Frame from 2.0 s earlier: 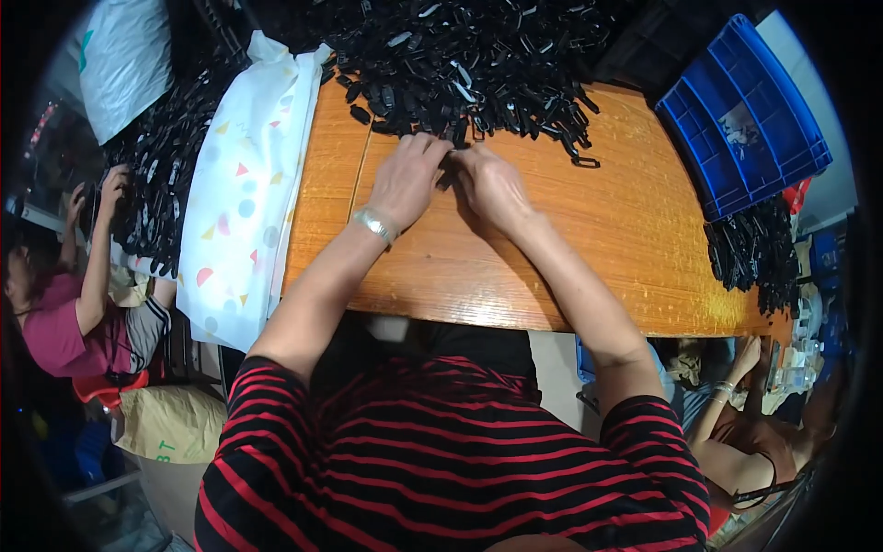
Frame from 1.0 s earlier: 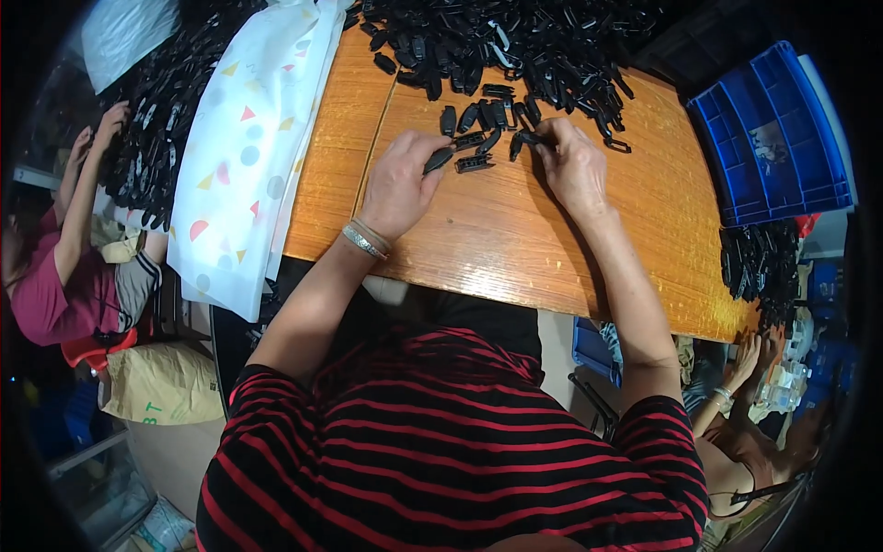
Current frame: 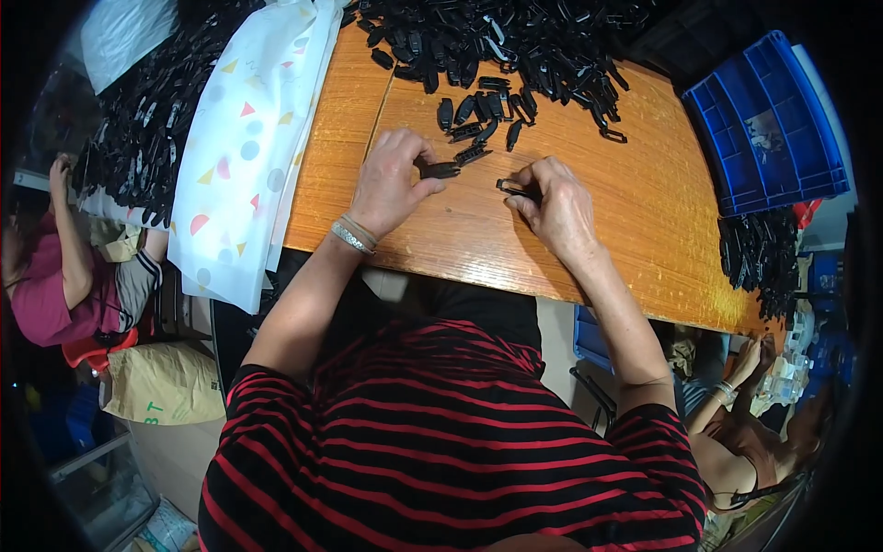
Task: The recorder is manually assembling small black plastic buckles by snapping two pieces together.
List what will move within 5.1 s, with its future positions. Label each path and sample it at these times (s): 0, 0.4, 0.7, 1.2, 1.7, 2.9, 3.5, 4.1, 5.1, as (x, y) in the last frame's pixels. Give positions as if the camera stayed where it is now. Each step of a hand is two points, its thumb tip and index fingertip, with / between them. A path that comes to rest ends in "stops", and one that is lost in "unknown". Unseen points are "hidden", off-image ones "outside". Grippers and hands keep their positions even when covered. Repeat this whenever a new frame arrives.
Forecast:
black plastic buckle body: (439, 170) (439, 173) (445, 150) (448, 151) (446, 172) hidden hidden hidden hidden
black plastic buckle frame: (515, 188) (493, 167) (461, 159) (461, 160) (459, 189) hidden hidden hidden hidden
black plastic buckle body: (472, 155) (472, 155) (472, 155) (472, 155) (472, 155) hidden (483, 173) (491, 155) (470, 199)
black plastic buckle frame: (513, 134) (513, 134) (513, 134) (513, 134) (513, 134) hidden (515, 181) (509, 163) (479, 205)
left hand: (436, 184)/(429, 157) (434, 182)/(432, 163) (446, 160)/(451, 140) (443, 166)/(446, 141) (448, 180)/(455, 160) (472, 161)/(477, 155) (472, 166)/(484, 156) (489, 165)/(493, 147) (471, 170)/(482, 190)
right hand: (516, 200)/(529, 186) (503, 182)/(512, 167) (461, 178)/(470, 161) (463, 175)/(470, 154) (454, 198)/(461, 179) (503, 135)/(499, 121) (524, 188)/(526, 175) (506, 177)/(514, 159) (458, 211)/(469, 181)

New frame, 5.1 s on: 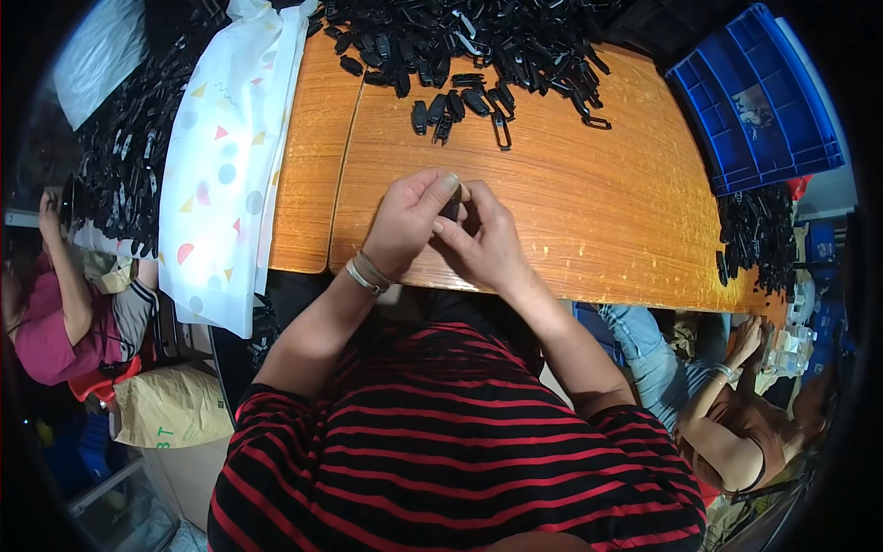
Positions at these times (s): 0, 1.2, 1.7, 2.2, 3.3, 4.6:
black plastic buckle body: (443, 128) (457, 137) (481, 136) (477, 138) hidden hidden
black plastic buckle frame: (501, 131) (505, 170) (498, 149) (493, 150) hidden hidden
left hand: (449, 175)/(463, 194) (444, 134)/(436, 129) (473, 145)/(472, 134) (477, 160)/(478, 136) (272, 346)/(269, 340) (407, 128)/(399, 118)
right hand: (440, 216)/(450, 184) (503, 181)/(513, 165) (497, 164)/(505, 150) (490, 167)/(496, 149) (473, 162)/(475, 147) (499, 194)/(505, 184)

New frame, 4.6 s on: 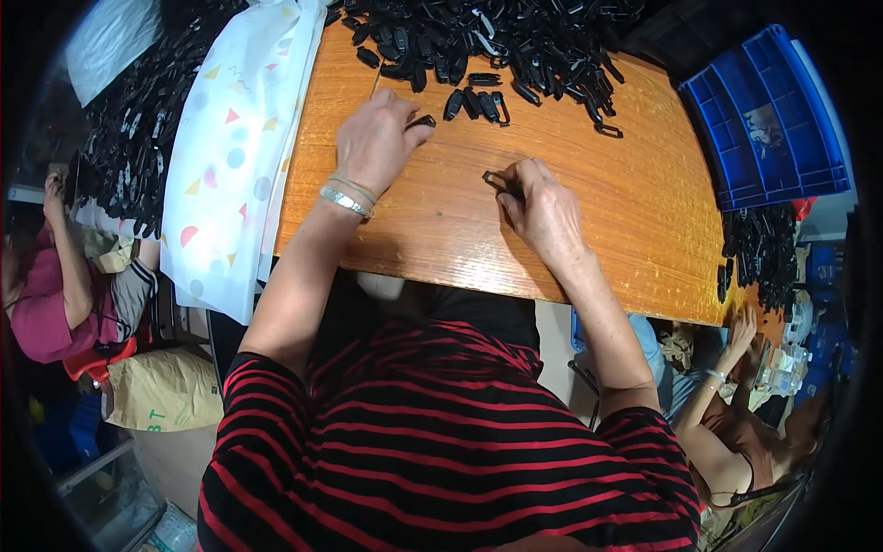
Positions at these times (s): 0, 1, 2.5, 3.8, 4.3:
black plastic buckle body: (422, 123) (455, 149) hidden hidden hidden
black plastic buckle frame: (499, 182) (468, 161) hidden hidden hidden
black plastic buckle body: (453, 105) (453, 105) (459, 114) (463, 127) (466, 135)
black plastic buckle frame: (499, 108) (499, 108) (498, 118) (487, 135) (481, 145)
left hand: (420, 124)/(413, 113) (454, 163)/(461, 146) (457, 123)/(455, 103) (460, 128)/(462, 115) (467, 145)/(470, 125)
right hand: (508, 195)/(514, 186) (463, 175)/(473, 155) (504, 124)/(499, 110) (488, 147)/(497, 127) (475, 160)/(485, 140)

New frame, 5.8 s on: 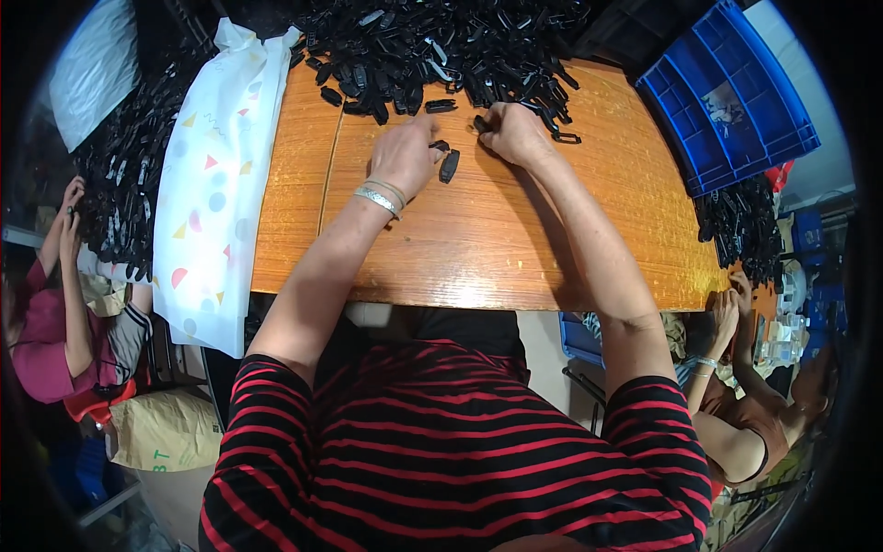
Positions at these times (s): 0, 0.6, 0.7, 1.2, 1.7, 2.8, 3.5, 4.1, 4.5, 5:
black plastic buckle body: (439, 146) (430, 149) (427, 151) (427, 156) (424, 161) (312, 295) hidden hidden hidden hidden
black plastic buckle frame: (481, 124) (448, 160) (446, 161) (443, 166) (438, 168) hidden hidden hidden hidden hidden
black plastic buckle body: (448, 166) (448, 166) (448, 166) (448, 166) (448, 166) (448, 166) (448, 166) (421, 172) (406, 176) (406, 166)
black plastic buckle frame: hidden hidden hidden hidden hidden hidden hidden (488, 165) (480, 167) (473, 201)
black plastic buckle body: (440, 105) (440, 105) (440, 105) (440, 105) (440, 105) (440, 105) (440, 105) (433, 155) stops
left hand: (438, 155)/(430, 136) (426, 158)/(429, 141) (425, 162)/(429, 144) (428, 169)/(429, 148) (420, 173)/(421, 146) (306, 264)/(317, 253) (445, 201)/(447, 148) (431, 165)/(436, 141) (421, 184)/(408, 164) (421, 179)/(418, 166)
right hand: (489, 136)/(492, 118) (445, 170)/(448, 154) (445, 173)/(447, 155) (439, 179)/(441, 154) (434, 183)/(435, 158) (344, 293)/(325, 243) (567, 131)/(555, 101) (520, 168)/(509, 151) (490, 168)/(481, 152) (472, 202)/(479, 186)

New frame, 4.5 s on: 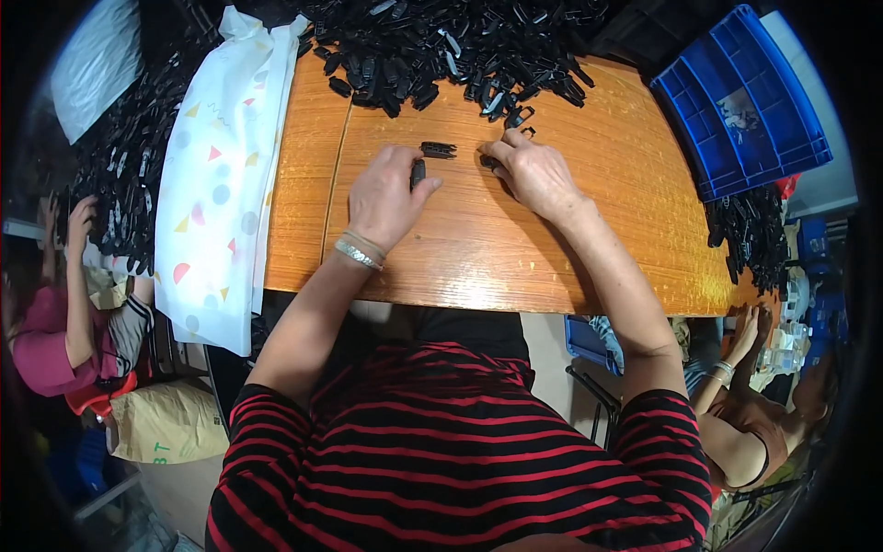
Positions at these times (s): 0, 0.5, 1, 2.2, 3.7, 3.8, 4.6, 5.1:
black plastic buckle body: (417, 172) (420, 164) (438, 180) (432, 183) hidden hidden hidden hidden
black plastic buckle frame: (491, 163) (483, 198) (458, 180) (456, 183) hidden hidden hidden hidden
black plastic buckle frame: (524, 135) (524, 135) (524, 135) (524, 135) (514, 138) (514, 138) (451, 172) (447, 175)
left hand: (430, 180)/(417, 159) (431, 175)/(428, 161) (443, 195)/(434, 176) (430, 196)/(438, 167) (443, 144)/(436, 139) (444, 143)/(435, 137) (431, 169)/(436, 150) (424, 177)/(430, 153)
right hand: (501, 165)/(492, 147) (482, 199)/(490, 182) (460, 195)/(461, 171) (455, 203)/(463, 183) (520, 149)/(518, 130) (521, 147)/(516, 129) (454, 190)/(460, 165) (453, 189)/(456, 163)

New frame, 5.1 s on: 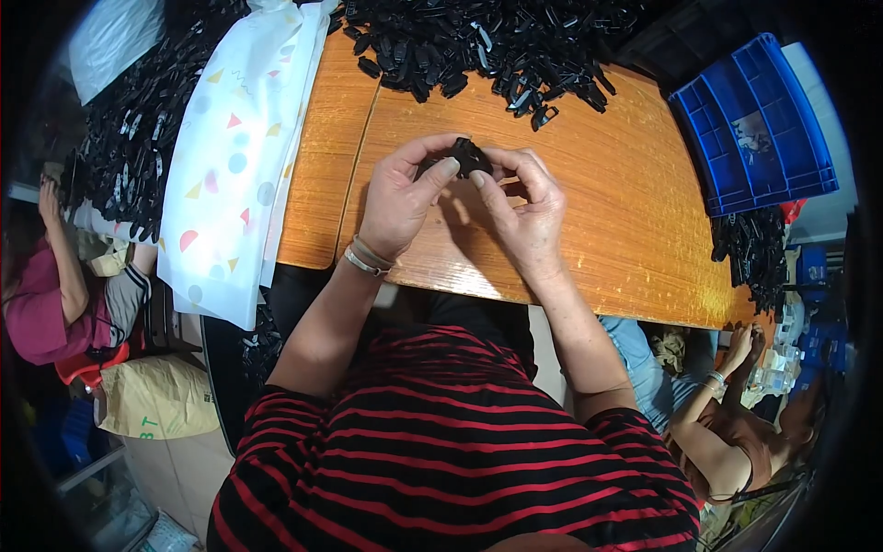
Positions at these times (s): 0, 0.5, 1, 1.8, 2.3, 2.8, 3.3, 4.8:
black plastic buckle body: (461, 152) (461, 183) hidden hidden hidden hidden hidden hidden
black plastic buckle frame: (477, 161) (469, 191) hidden hidden hidden hidden hidden hidden
black plastic buckle body: hidden hidden hidden hidden (413, 106) (415, 139) (417, 146) (429, 165)
black plastic buckle frame: hidden hidden hidden hidden (458, 169) (458, 169) (461, 180) (441, 181)
left hand: (451, 163)/(458, 140) (454, 169)/(473, 169) (333, 260)/(343, 279) (401, 150)/(396, 121) (412, 112)/(416, 90) (410, 143)/(414, 121) (411, 157)/(406, 138) (429, 170)/(441, 152)
right hand: (478, 177)/(483, 152) (452, 204)/(471, 167) (432, 231)/(434, 198) (513, 141)/(514, 120) (512, 143)/(495, 125) (532, 135)/(529, 115) (463, 184)/(460, 166) (434, 186)/(452, 163)

